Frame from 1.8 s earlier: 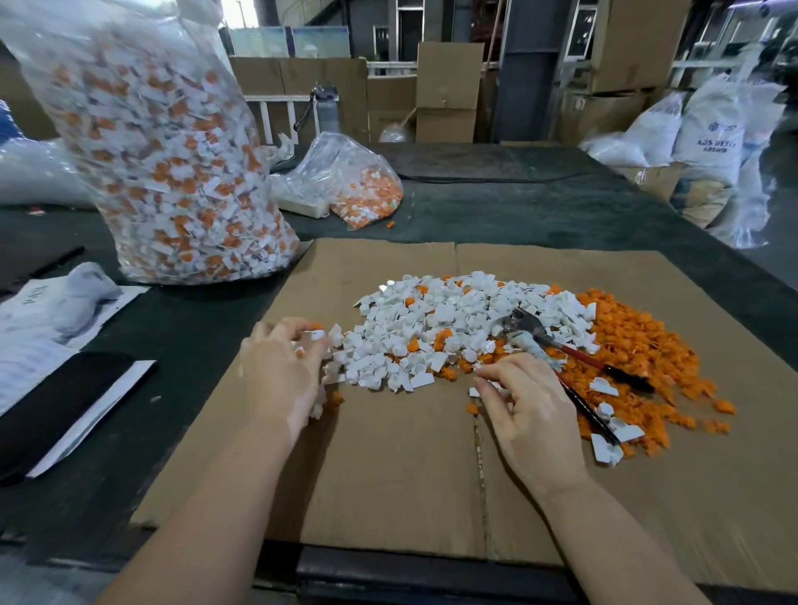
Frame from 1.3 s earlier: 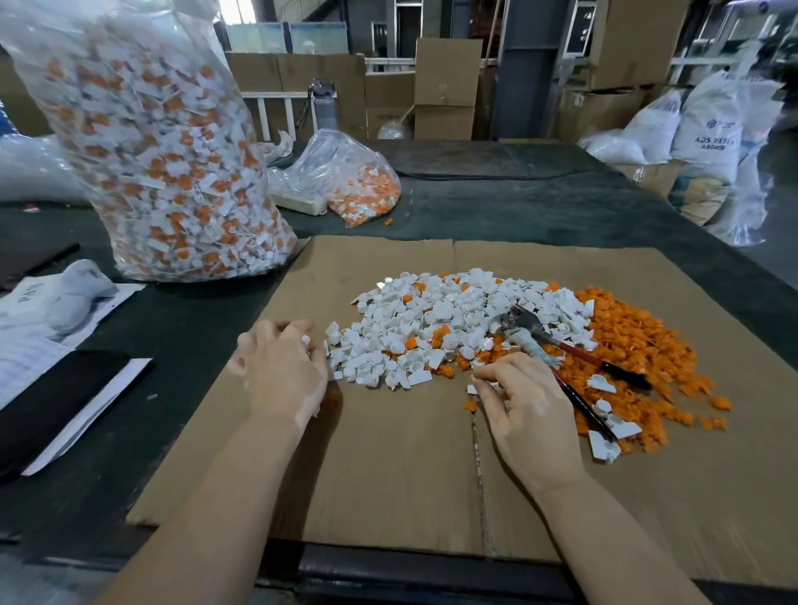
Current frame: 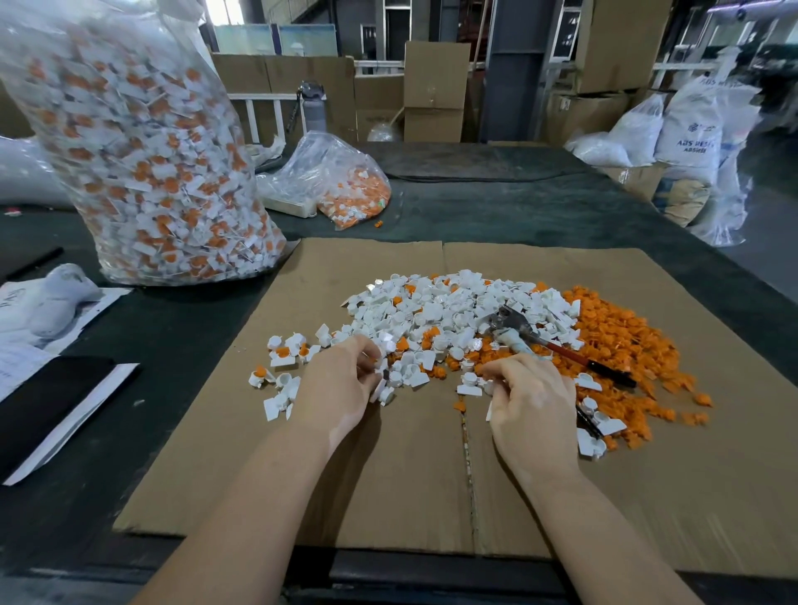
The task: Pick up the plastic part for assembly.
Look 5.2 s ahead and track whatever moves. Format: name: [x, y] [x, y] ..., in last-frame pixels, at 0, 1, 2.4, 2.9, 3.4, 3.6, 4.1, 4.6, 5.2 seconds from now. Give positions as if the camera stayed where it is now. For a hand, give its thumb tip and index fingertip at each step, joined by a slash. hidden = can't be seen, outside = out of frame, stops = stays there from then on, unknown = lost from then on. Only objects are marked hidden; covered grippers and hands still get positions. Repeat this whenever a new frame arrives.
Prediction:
small white plastic part: hidden [437, 363] [427, 358] [443, 362] [449, 367] [456, 368] [456, 366] [454, 370] [453, 363]
left hand: [369, 368]/[379, 353] [440, 356]/[445, 347] [433, 351]/[434, 343] [447, 363]/[451, 354] [454, 370]/[454, 359] [454, 375]/[456, 363] [452, 372]/[458, 356] [453, 372]/[464, 355] [460, 366]/[458, 359]
right hand: [499, 388]/[486, 376] [514, 377]/[505, 370] [482, 353]/[484, 358] [472, 368]/[472, 373] [470, 371]/[478, 386] [470, 375]/[483, 392] [463, 376]/[465, 363] [462, 379]/[459, 355] [467, 371]/[474, 338]

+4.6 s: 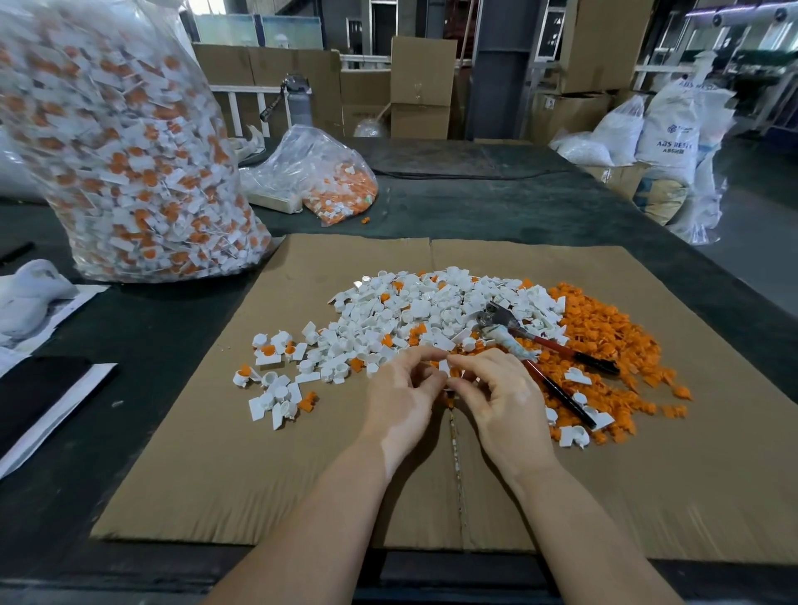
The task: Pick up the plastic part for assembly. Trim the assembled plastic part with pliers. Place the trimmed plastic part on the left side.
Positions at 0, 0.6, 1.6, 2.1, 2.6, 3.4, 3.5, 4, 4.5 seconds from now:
pliers with red and black handles: [516, 342] [516, 342] [481, 345] [471, 354] [470, 354] [514, 318] [518, 336] stops
small white plastic part: [443, 367] [441, 360] [426, 323] [419, 324] [420, 324] [417, 351] [418, 351] [433, 363] [431, 371]
left hand: [441, 369]/[452, 352] [448, 363]/[446, 356] [428, 323]/[426, 318] [418, 324]/[418, 322] [419, 325]/[415, 322] [415, 349]/[419, 334] [417, 353]/[423, 339] [438, 380]/[438, 348] [442, 383]/[446, 356]
right hand: [450, 376]/[447, 352] [455, 368]/[462, 335] [474, 357]/[484, 382] [480, 392]/[476, 390] [444, 365]/[463, 381] [492, 349]/[500, 318] [458, 367]/[449, 344] [457, 367]/[448, 359] [443, 378]/[443, 377]

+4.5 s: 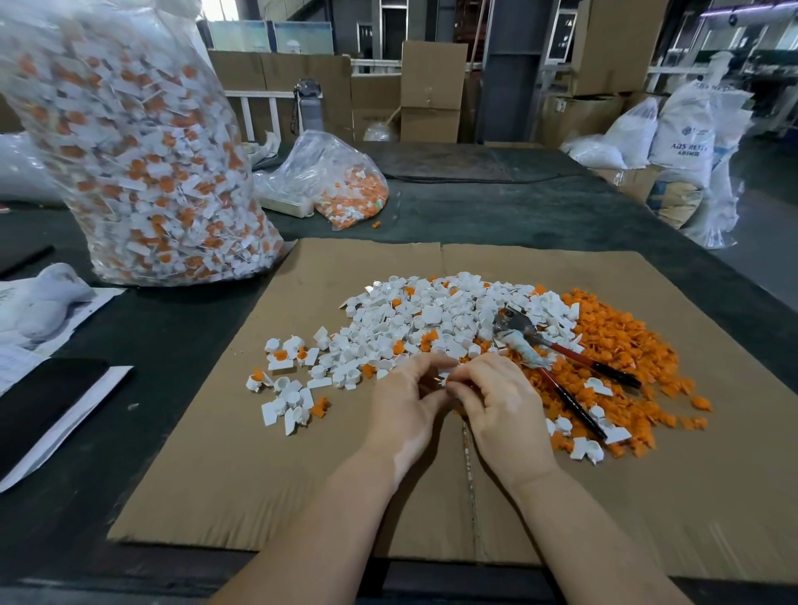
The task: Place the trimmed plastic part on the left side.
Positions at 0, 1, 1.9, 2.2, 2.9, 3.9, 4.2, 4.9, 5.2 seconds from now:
small white plastic part: [443, 378] [405, 358] hidden hidden hidden hidden hidden hidden hidden
small orange plastic insert: hidden hidden hidden hidden hidden hidden [491, 353] [462, 372] [453, 373]
left hand: [454, 390]/[459, 363] [413, 361]/[408, 340] [332, 370]/[307, 377] [311, 419]/[308, 412] [455, 381]/[442, 381] [452, 377]/[449, 357] [454, 375]/[449, 361] [446, 373]/[447, 355] [446, 378]/[446, 362]
right hand: [455, 385]/[455, 385] [457, 377]/[458, 375] [459, 379]/[457, 379] [459, 380]/[458, 379] [495, 361]/[493, 359] [548, 342]/[544, 330] [487, 353]/[490, 348] [465, 375]/[467, 367] [460, 376]/[458, 373]

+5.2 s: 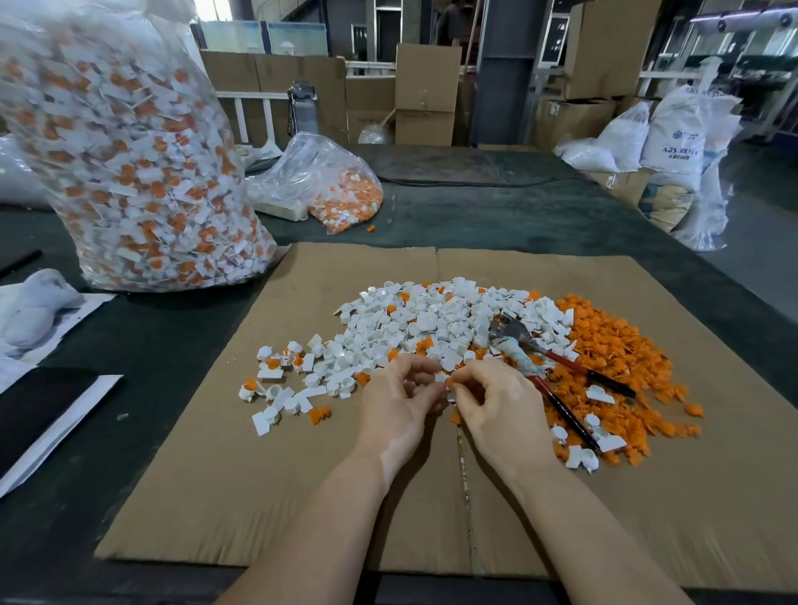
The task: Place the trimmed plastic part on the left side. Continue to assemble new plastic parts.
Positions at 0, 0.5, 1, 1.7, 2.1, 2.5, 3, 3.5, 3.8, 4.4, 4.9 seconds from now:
pliers with red and black handles: [529, 354] [529, 354] [529, 354] [529, 354] [529, 354] [534, 356] [499, 349] [476, 375] [477, 375] [479, 382] [479, 383]
small white plastic part: [441, 378] [444, 382] [441, 380] [438, 376] [441, 374] [438, 363] [439, 346] [427, 342] stops
left hand: [442, 386]/[442, 370] [439, 391]/[446, 377] [436, 383]/[442, 371] [436, 383]/[443, 366] [443, 376]/[443, 365] [440, 369]/[439, 360] [441, 351]/[436, 342] [425, 347]/[422, 341] [426, 349]/[424, 341] stops
right hand: [455, 384]/[453, 382] [455, 390]/[455, 394] [446, 381]/[448, 378] [441, 379]/[437, 364] [442, 382]/[440, 361] [531, 378]/[551, 366] [488, 353]/[504, 374] [480, 416]/[479, 410] [469, 393]/[484, 405] [455, 392]/[472, 402] [449, 391]/[468, 398]

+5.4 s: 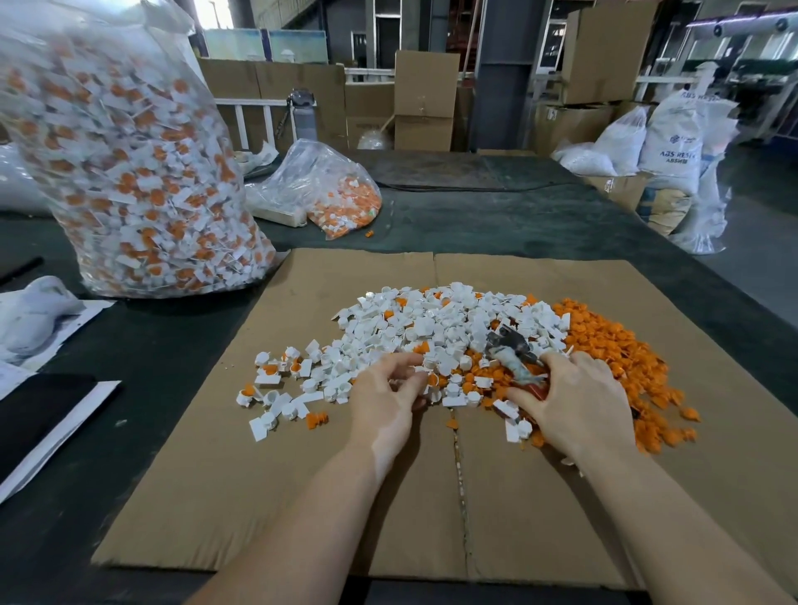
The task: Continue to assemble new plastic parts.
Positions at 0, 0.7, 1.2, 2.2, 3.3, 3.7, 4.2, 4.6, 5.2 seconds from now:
small white plastic part: [420, 371] [429, 385] [430, 389] [352, 350] [316, 357] [315, 357] hidden hidden hidden
left hand: [421, 368]/[425, 355] [443, 401]/[441, 369] [441, 399]/[441, 367] [356, 349]/[360, 333] [323, 352]/[321, 331] [321, 350]/[320, 335] [361, 375]/[346, 369] [396, 377]/[391, 382] [400, 373]/[418, 356]
right hand: [502, 378]/[542, 357] [443, 393]/[437, 388] [444, 398]/[440, 394] [447, 394]/[446, 393] [444, 390]/[443, 392] [445, 396]/[446, 399] [454, 394]/[453, 394] [464, 383]/[463, 382] [419, 335]/[412, 339]

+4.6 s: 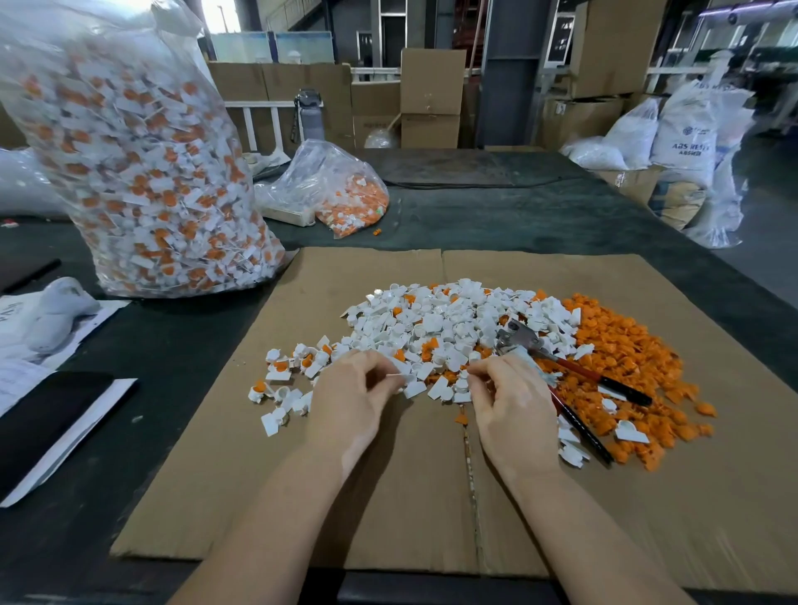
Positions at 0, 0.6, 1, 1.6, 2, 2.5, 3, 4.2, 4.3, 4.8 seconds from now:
small white plastic part: [398, 375] [409, 366] [407, 365] [426, 371] [424, 372] [442, 380] [446, 384] [441, 377] [440, 376] [438, 364]
small orange plastic insert: hidden hidden [436, 338] [449, 372] [452, 379] [452, 387] [455, 389] [451, 383] [450, 382] hidden
left hand: [405, 373]/[400, 377] [409, 369]/[427, 352] [408, 367]/[422, 349] [440, 372]/[444, 363] [438, 376]/[442, 363] [443, 380]/[452, 372] [443, 382]/[453, 376] [440, 378]/[447, 370] [445, 376]/[447, 369] [449, 366]/[444, 359]
right hand: [473, 378]/[473, 378] [428, 331]/[421, 335] [437, 326]/[437, 325] [458, 375]/[453, 377] [457, 389]/[469, 402] [459, 397]/[473, 410] [461, 399]/[473, 410] [450, 389]/[440, 365] [452, 388]/[440, 364] [538, 373]/[571, 344]

